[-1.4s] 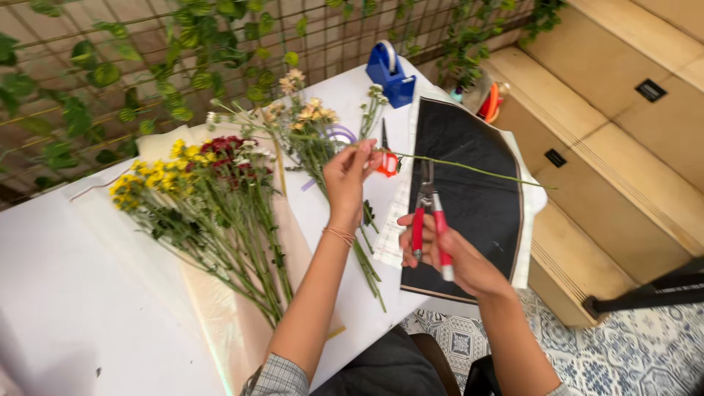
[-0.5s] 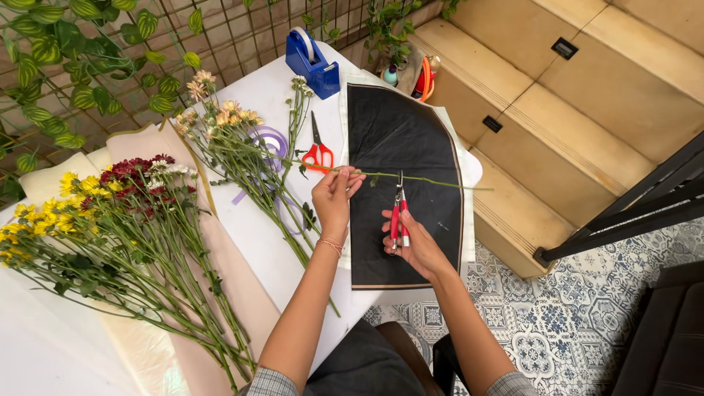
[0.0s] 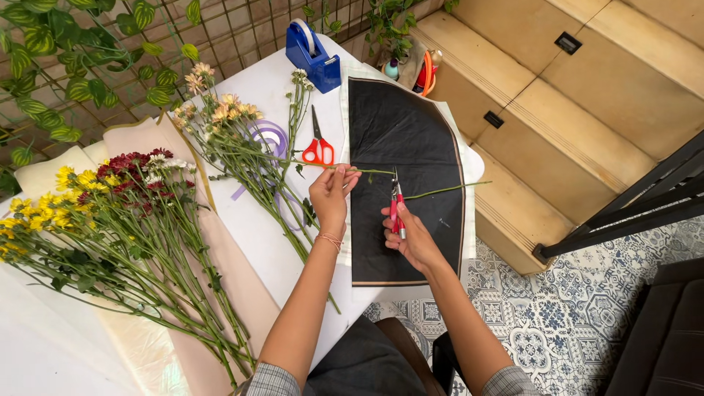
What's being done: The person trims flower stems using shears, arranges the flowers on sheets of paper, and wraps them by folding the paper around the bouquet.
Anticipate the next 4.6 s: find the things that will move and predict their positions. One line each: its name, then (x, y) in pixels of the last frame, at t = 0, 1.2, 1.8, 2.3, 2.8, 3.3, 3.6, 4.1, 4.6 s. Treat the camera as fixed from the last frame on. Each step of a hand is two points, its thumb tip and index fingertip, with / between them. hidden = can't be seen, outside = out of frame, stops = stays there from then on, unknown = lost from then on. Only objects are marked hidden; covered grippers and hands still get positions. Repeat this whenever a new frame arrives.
red-handled shears: (397, 208) (344, 176) (351, 178) stops
single thin flower stem: (316, 165) (312, 163) (207, 210) (164, 231) hidden hidden hidden hidden hidden
bunch of peach flowers: (242, 148) (242, 148) (242, 148) (242, 148) (242, 148) (242, 148) (244, 157) (278, 137) (282, 155)
left hand: (340, 169)/(348, 167) (321, 182)/(330, 181) (218, 245)/(225, 246) (127, 285)/(97, 279) (145, 287)/(105, 285) (266, 232)/(265, 210) (286, 227)/(272, 208) (287, 229)/(275, 209) (307, 203)/(303, 194)
right hand: (403, 204)/(385, 214) (333, 190)/(362, 168) (210, 220)/(198, 220) (159, 280)/(146, 256) (244, 202)/(241, 205) (282, 187)/(286, 184) (279, 185)/(281, 177) (294, 205)/(301, 191) (310, 198)/(303, 192)

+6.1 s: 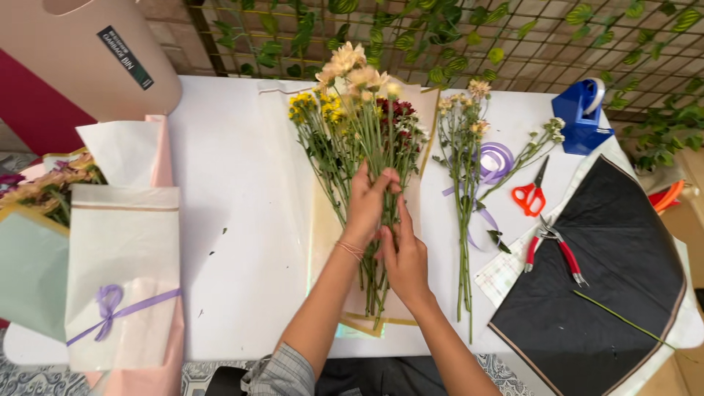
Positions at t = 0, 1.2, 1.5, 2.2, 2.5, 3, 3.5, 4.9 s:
bunch of peach flowers: (368, 132) (312, 159) (322, 157) (315, 140) (329, 146) stops
left hand: (387, 169)/(382, 151) (331, 197)/(319, 187) (335, 199)/(326, 189) (325, 174)/(330, 170) (351, 176)/(332, 172) (367, 184)/(350, 163) (497, 240)/(500, 217) (463, 183)/(472, 167)
right hand: (388, 228)/(397, 199) (365, 221)/(362, 209) (359, 221)/(361, 211) (358, 202)/(356, 193) (348, 222)/(353, 194) (368, 219)/(368, 204) (499, 202)/(501, 197) (474, 229)/(472, 219)

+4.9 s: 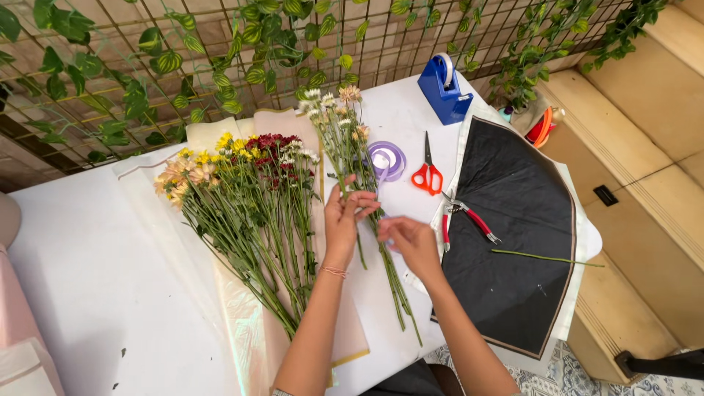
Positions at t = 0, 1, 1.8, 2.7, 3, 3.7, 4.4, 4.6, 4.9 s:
bunch of white and peach flowers: (350, 171) (373, 176) (356, 179) (340, 181) (321, 189) (352, 194) (330, 190) (329, 178) (324, 173)
left hand: (354, 196)/(357, 178) (350, 212)/(349, 198) (349, 185)/(350, 170) (336, 199)/(340, 183) (320, 199)/(324, 187) (338, 215)/(357, 216) (335, 194)/(319, 184) (336, 188)/(316, 183) (334, 181)/(324, 171)
right hand: (382, 235)/(378, 226) (410, 217)/(414, 208) (393, 289)/(400, 281) (388, 292)/(397, 290) (404, 285)/(391, 282) (380, 239)/(378, 212) (386, 257)/(378, 246) (376, 266)/(370, 256) (420, 247)/(405, 239)

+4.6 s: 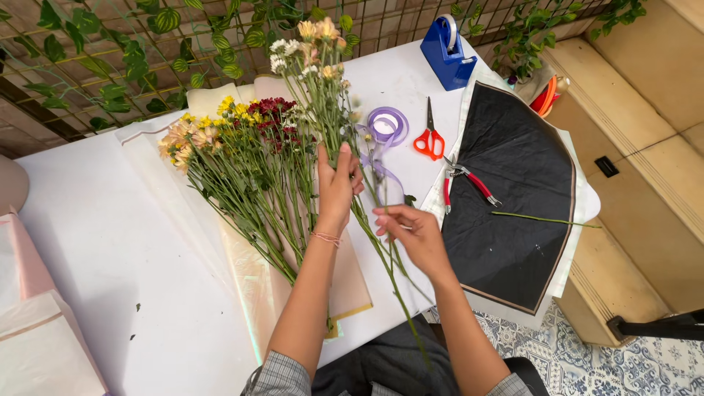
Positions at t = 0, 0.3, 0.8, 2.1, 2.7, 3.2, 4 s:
red-handled shears: (459, 177) (459, 177) (459, 177) (441, 265) (442, 257) stops
bunch of white and peach flowers: (334, 143) (330, 138) (375, 132) (403, 121) (409, 122) (412, 121) (401, 122)
left hand: (342, 148)/(322, 145) (340, 142)/(329, 133) (385, 141)/(386, 140) (412, 115)/(414, 113) (417, 119)/(420, 117) (421, 121)/(422, 121) (409, 118)/(407, 123)
right hand: (382, 223)/(376, 213) (425, 204)/(410, 197) (474, 205)/(482, 198) (445, 286)/(438, 253) (449, 281)/(440, 254) (450, 279)/(439, 253) (462, 276)/(438, 254)

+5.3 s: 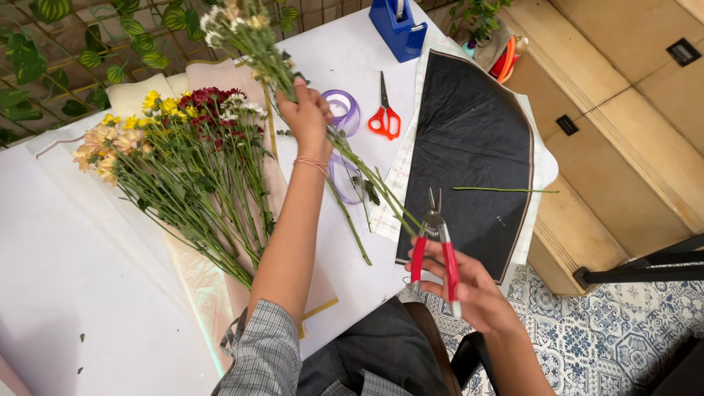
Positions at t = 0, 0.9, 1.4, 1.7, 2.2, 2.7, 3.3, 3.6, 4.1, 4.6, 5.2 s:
red-handled shears: (435, 242) (400, 215) (398, 218) (403, 220) (456, 221) (419, 145) (411, 144) stops
bunch of white and peach flowers: (292, 90) (261, 123) (268, 128) (266, 128) (253, 122) (339, 134) (332, 142) (282, 150) (289, 151) (202, 185) (196, 207)
left hand: (299, 83)/(298, 81) (279, 118)/(264, 117) (281, 122)/(261, 122) (281, 121)/(259, 121) (263, 113)/(250, 111) (349, 135)/(348, 133) (342, 152)/(330, 148) (296, 157)/(295, 151) (308, 157)/(311, 157) (201, 189)/(216, 178) (228, 269)/(246, 254)
right hand: (467, 290)/(422, 248) (404, 235)/(395, 218) (400, 239)/(394, 222) (408, 239)/(401, 223) (465, 254)/(468, 211) (422, 176)/(439, 137) (374, 178)/(376, 176) (359, 191)/(365, 190) (320, 171)/(311, 161) (218, 209)/(230, 193) (217, 205)/(229, 195)

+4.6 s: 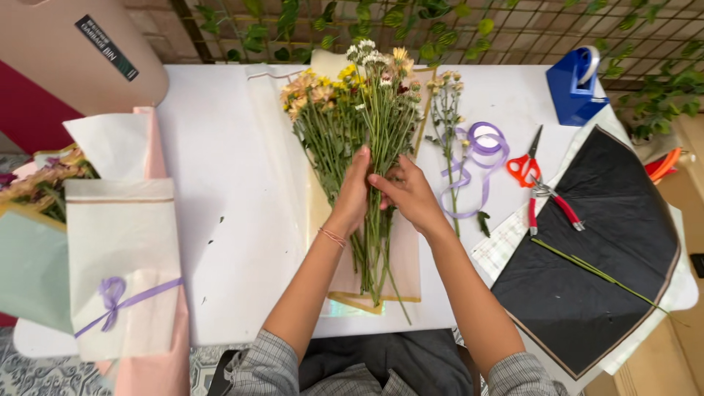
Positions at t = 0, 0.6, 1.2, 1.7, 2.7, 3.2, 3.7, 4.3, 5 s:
bunch of white and peach flowers: (381, 148) (362, 164) (378, 153) (367, 155) (374, 157) stops
stem with small pale blossoms: (449, 154) (449, 154) (449, 154) (449, 154) (449, 154) (447, 169) (448, 172) (462, 156) (502, 175)
left hand: (361, 152)/(367, 150) (348, 225)/(362, 221) (352, 237)/(374, 243) (345, 232)/(343, 218) (368, 189)/(369, 168) (383, 182)/(382, 158) (448, 178)/(443, 164) (457, 171)/(460, 148) (491, 185)/(509, 178)
right hand: (373, 174)/(384, 166) (364, 171)/(374, 168) (381, 154)/(387, 147) (371, 174)/(386, 152) (377, 168)/(378, 157) (446, 194)/(454, 190) (474, 198)/(473, 194) (477, 196)/(465, 193) (465, 233)/(467, 236)

